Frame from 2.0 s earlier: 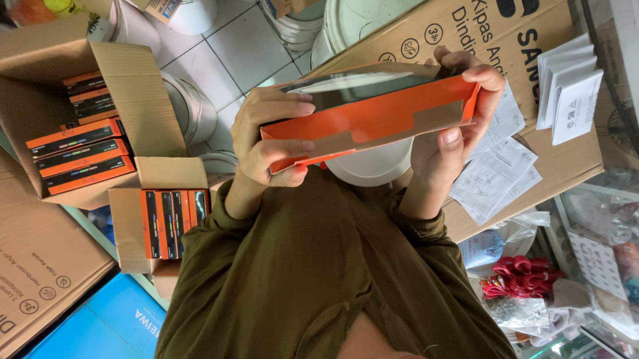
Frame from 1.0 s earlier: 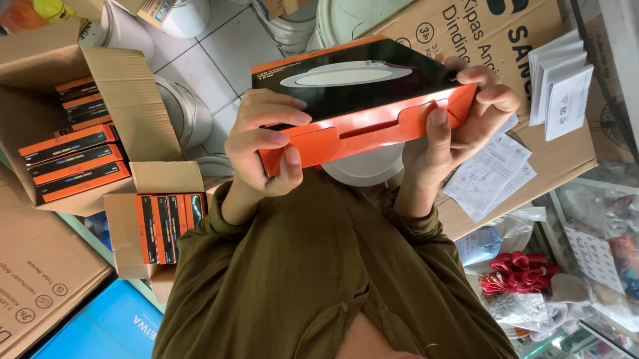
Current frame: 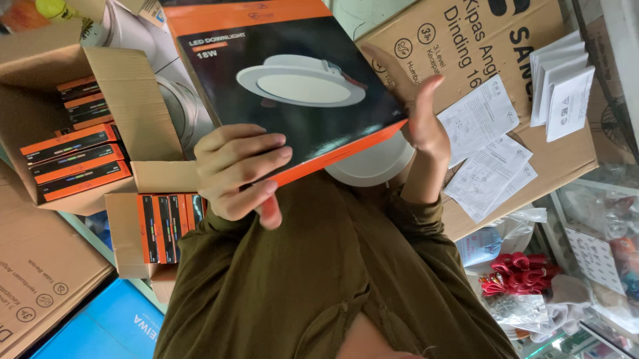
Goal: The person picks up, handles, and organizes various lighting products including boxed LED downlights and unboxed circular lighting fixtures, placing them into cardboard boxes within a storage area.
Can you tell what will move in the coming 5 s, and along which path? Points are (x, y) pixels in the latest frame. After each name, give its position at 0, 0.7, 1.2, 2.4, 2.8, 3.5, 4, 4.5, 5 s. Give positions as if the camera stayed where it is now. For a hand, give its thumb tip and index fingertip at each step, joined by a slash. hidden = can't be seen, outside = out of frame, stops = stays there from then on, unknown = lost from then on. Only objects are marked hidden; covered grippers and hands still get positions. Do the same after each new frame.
black and orange LED downlight box: (290, 85) (298, 73) (343, 97) (312, 107) (305, 106) (311, 112) (316, 96) (327, 90) (381, 81)
left hand: (276, 225)/(267, 178) (218, 88)/(194, 38) (254, 161)/(243, 127) (217, 170)/(212, 149) (241, 142)/(225, 101) (232, 134)/(228, 110) (251, 114)/(228, 103) (279, 120)/(250, 108) (302, 188)/(284, 88)
right hand: (441, 74)/(375, 48) (385, 112)/(391, 64) (446, 147)/(409, 67) (408, 166)/(402, 64) (398, 140)/(380, 85) (399, 110)/(406, 72) (363, 163)/(377, 152) (356, 144)/(379, 108) (399, 89)/(417, 87)

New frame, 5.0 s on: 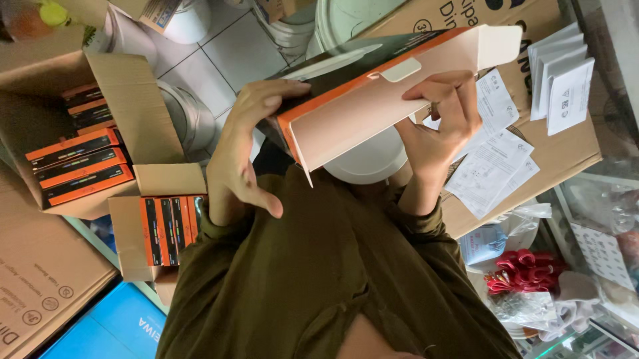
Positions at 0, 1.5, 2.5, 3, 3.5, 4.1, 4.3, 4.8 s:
black and orange LED downlight box: (374, 90) (297, 81) (289, 104) (328, 119) (366, 125) (382, 112) (391, 106) (407, 90)
round white downlight fixture: (367, 152) (490, 114) (397, 115) (358, 124) (371, 124) (399, 123) (406, 119) (418, 102)
white instruction sheet: (491, 105) (491, 105) (491, 105) (491, 105) (491, 105) (491, 105) (516, 135) (596, 207)
left hand: (302, 196)/(281, 99) (279, 128)/(232, 76) (302, 132)/(273, 81) (312, 144)/(295, 91) (327, 138)/(298, 90) (316, 132)/(308, 123) (353, 149)/(317, 122) (374, 143)/(340, 98)
right hand: (395, 98)/(411, 95) (528, 118)/(552, 111) (453, 125)/(485, 126) (367, 144)/(372, 115) (464, 155)/(474, 143) (459, 131)/(510, 98) (471, 127)/(497, 108) (540, 299)/(579, 286)

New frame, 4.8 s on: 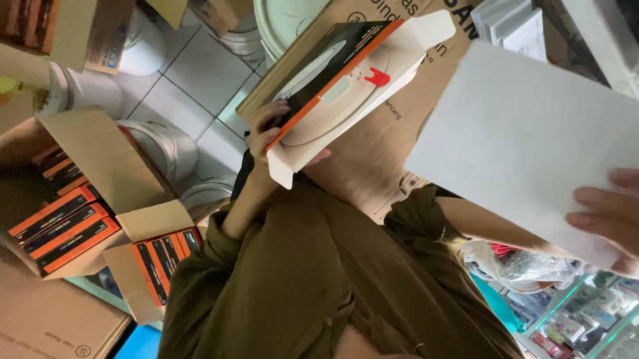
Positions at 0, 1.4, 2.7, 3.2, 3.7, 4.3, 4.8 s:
black and orange LED downlight box: (334, 92) (347, 82) (347, 81) (346, 78) (341, 75) (338, 77) (318, 113)
round white downlight fixture: (339, 108) (353, 110) (358, 107) (357, 104) (350, 100) (347, 105) (307, 128)
white instruction sheet: (534, 150) (465, 128) (416, 94) (397, 118) (374, 109) (346, 109) hidden
left hand: (330, 150)/(274, 129) (321, 135)/(295, 128) (324, 132)/(301, 130) (325, 132)/(300, 129) (321, 129)/(294, 124) (334, 137)/(291, 128) (310, 167)/(245, 152)
right hand: (548, 235)/(578, 210) (475, 158)/(484, 151) (428, 130)/(415, 134) (406, 145)/(392, 149) (393, 138)/(384, 132) (364, 128)/(357, 123) (455, 63)/(457, 23)

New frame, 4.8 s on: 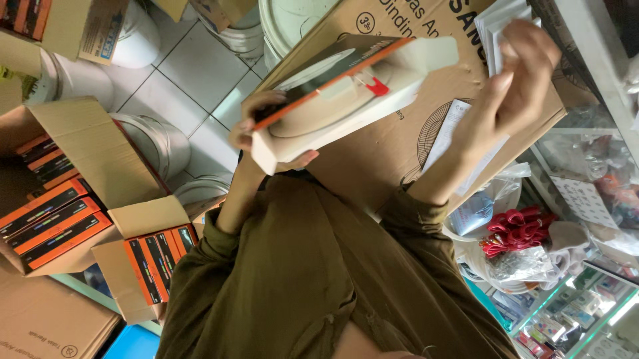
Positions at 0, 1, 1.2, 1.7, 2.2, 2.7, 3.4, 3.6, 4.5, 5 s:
black and orange LED downlight box: (339, 95) (340, 77) (343, 78) (340, 78) (340, 78) (343, 81) (355, 75) (354, 76) (343, 74) (332, 111)
round white downlight fixture: (324, 108) (327, 78) (327, 71) hidden hidden hidden hidden hidden hidden hidden
left hand: (319, 148)/(258, 121) (294, 121)/(271, 97) (277, 120)/(271, 90) (272, 95)/(256, 55) (275, 91)/(275, 85) (294, 86)/(277, 91) (303, 85)/(289, 74) (303, 87)/(287, 77) (258, 74)/(262, 52) (291, 110)/(288, 103)
right hand: (493, 70)/(503, 29) (394, 59)/(414, 15) (411, 67)/(424, 44) (399, 36)/(400, 36) (398, 38)/(404, 33) (400, 40)/(407, 36) (411, 40)/(420, 37) (410, 41)/(418, 38) (409, 48)/(428, 28) (347, 110)/(361, 98)

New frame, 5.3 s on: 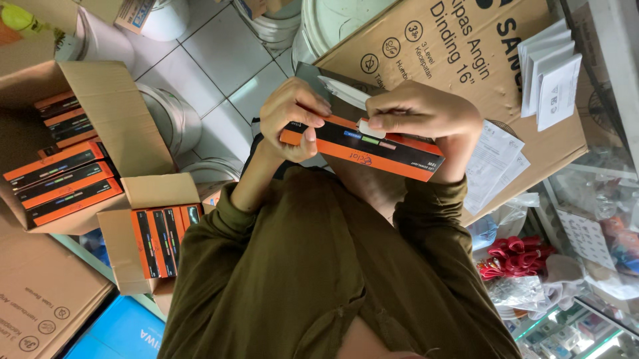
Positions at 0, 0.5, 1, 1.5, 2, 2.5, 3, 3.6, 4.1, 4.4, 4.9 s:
black and orange LED downlight box: (357, 132) (359, 134) (348, 123) (350, 112) (263, 166) outside outside outside outside outside outside
left hand: (318, 125)/(316, 119) (320, 124)/(318, 119) (323, 120)/(322, 112) (339, 143)/(319, 90) (259, 203)/(217, 168) outside (21, 171)/outside (13, 182)/outside outside outside (4, 162)/(0, 153)
right hand: (374, 127)/(380, 130) (369, 135)/(379, 132) (365, 162)/(380, 126) (365, 141)/(379, 96) (283, 175)/(275, 143) (39, 169)/outside outside outside outside outside (36, 149)/(25, 145)

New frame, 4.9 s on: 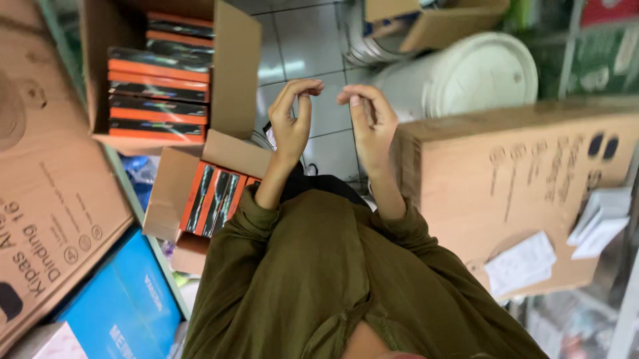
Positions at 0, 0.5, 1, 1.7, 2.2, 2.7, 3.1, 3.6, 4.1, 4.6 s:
stack of flattened downlight boxes: hidden hidden hidden (391, 300) (396, 272) (386, 268) (397, 274) (423, 331) (369, 343) (356, 318)
left hand: (306, 92)/(317, 84) (429, 233)/(440, 241) (436, 316)/(444, 326) (373, 298)/(391, 298) (379, 291)/(380, 279) (376, 278)/(378, 279) (373, 277)/(377, 275) (387, 298)/(387, 289) (345, 341)/(355, 304) (321, 312)/(307, 279)
right hand: (354, 97)/(348, 89) (461, 261)/(460, 255) (461, 351)/(465, 350) (413, 341)/(416, 337) (405, 287)/(422, 280) (393, 279)/(409, 270) (413, 315)/(422, 315) outside outside/(362, 357) outside/(394, 347)

